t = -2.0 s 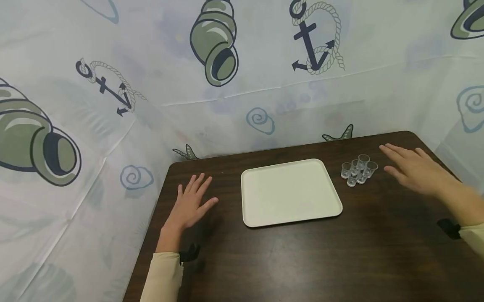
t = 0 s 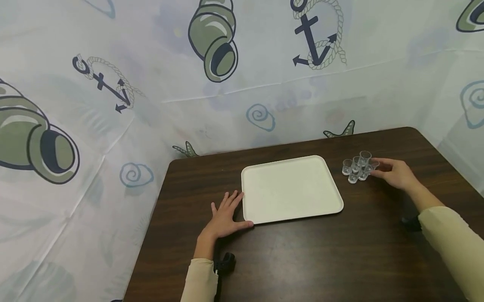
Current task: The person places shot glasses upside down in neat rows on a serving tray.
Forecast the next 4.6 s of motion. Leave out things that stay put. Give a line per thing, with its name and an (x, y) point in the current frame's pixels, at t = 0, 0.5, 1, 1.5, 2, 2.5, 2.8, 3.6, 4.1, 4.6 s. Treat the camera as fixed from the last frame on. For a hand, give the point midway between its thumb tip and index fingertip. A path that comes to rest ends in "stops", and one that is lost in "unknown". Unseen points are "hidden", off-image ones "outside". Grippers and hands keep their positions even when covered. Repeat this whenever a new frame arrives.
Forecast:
clear shot glass: (372, 166) (374, 166) (373, 152) (371, 137) (326, 155) hidden hidden hidden hidden (313, 167)

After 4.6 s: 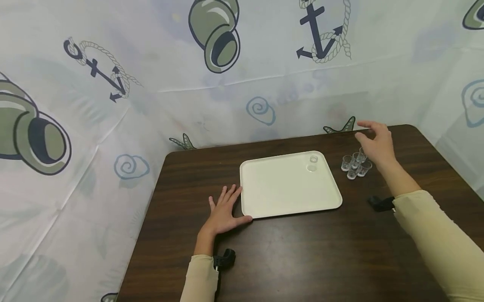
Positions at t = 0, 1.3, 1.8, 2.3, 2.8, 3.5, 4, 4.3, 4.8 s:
clear shot glass: (362, 154) (364, 154) (365, 154) (369, 155) (376, 156) (376, 146) (353, 149) (342, 157) (325, 166)
right hand: (350, 128) (357, 154) (357, 155) (361, 157) (366, 156) (368, 148) (347, 150) (334, 158) (320, 166)

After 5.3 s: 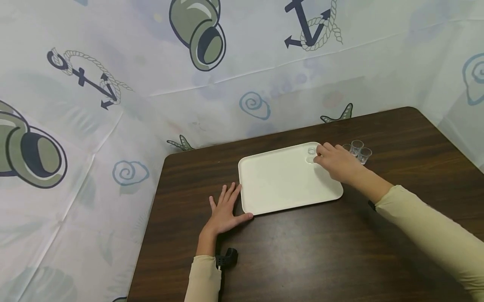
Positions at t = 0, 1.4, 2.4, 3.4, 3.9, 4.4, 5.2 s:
right hand: (316, 163) (307, 167) (328, 145) (359, 153) (355, 156) (354, 156) (361, 159)

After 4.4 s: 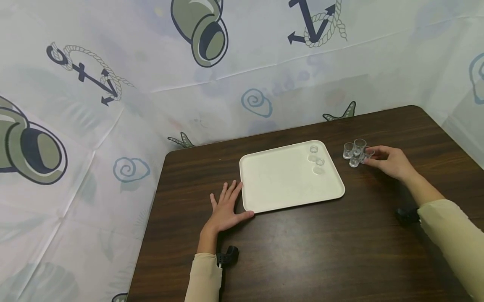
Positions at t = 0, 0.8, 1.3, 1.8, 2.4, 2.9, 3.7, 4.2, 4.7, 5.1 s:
clear shot glass: (367, 155) (373, 157) (395, 152) (385, 142) (348, 158) (332, 176) hidden hidden hidden hidden
right hand: (357, 155) (364, 158) (386, 153) (378, 143) (339, 160) (327, 174) (318, 179) stops

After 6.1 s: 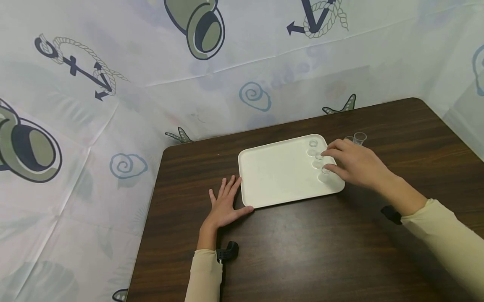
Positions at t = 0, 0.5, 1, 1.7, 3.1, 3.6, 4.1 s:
clear shot glass: (359, 138) (359, 138) (359, 138) (359, 138) (359, 141) (361, 138) (364, 126)
right hand: (318, 162) (332, 145) (360, 125) (356, 137) (350, 141) (352, 139) (354, 128)

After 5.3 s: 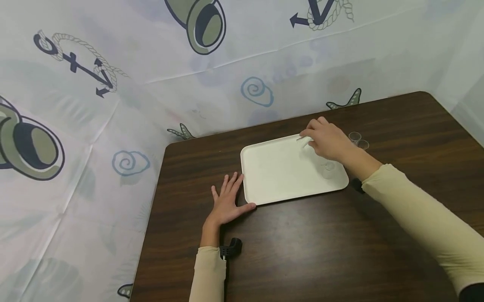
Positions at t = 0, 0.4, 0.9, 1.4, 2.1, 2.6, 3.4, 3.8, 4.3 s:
right hand: (299, 140) (295, 148) (296, 150) (295, 150) (293, 144) (328, 129) (352, 143) (352, 147) (352, 149)

